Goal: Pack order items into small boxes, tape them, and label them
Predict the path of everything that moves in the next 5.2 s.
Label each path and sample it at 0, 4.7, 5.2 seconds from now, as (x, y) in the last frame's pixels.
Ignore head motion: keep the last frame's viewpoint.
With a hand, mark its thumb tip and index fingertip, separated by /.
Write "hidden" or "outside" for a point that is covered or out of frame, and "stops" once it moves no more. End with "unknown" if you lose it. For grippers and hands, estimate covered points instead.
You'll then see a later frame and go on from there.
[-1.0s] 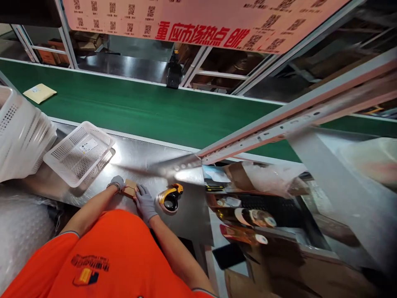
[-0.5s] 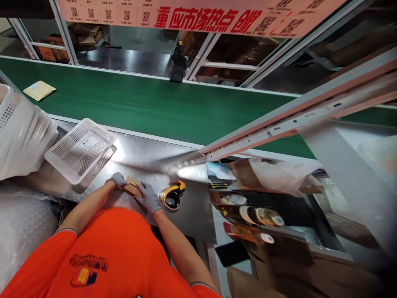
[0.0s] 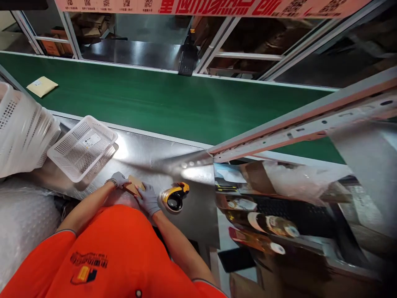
small brown cardboard box: (133, 185) (129, 190) (129, 198)
yellow tape dispenser: (174, 198) (144, 200) (133, 194)
left hand: (130, 183)/(125, 185) (124, 196)/(129, 183) (122, 200)/(129, 179)
right hand: (136, 195)/(135, 186) (147, 212)/(145, 202) (135, 202)/(134, 194)

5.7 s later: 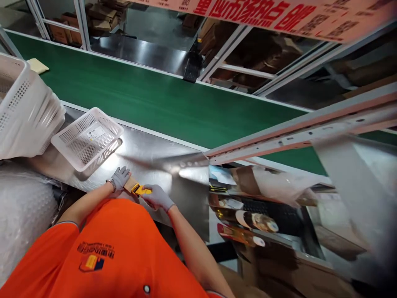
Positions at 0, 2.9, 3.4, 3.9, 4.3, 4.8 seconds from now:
small brown cardboard box: (131, 185) hidden (130, 173) stops
yellow tape dispenser: (141, 191) (171, 180) stops
white shipping label: (96, 132) hidden (116, 166) (151, 201) (157, 209) (166, 228)

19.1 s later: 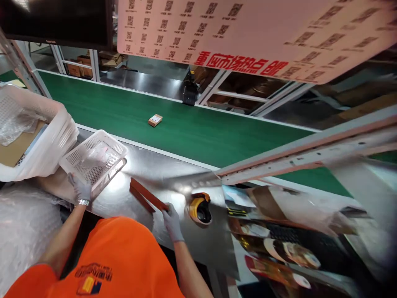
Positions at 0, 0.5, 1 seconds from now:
right hand: (160, 208)/(163, 207) (157, 204)/(156, 204) (157, 200)/(158, 194)

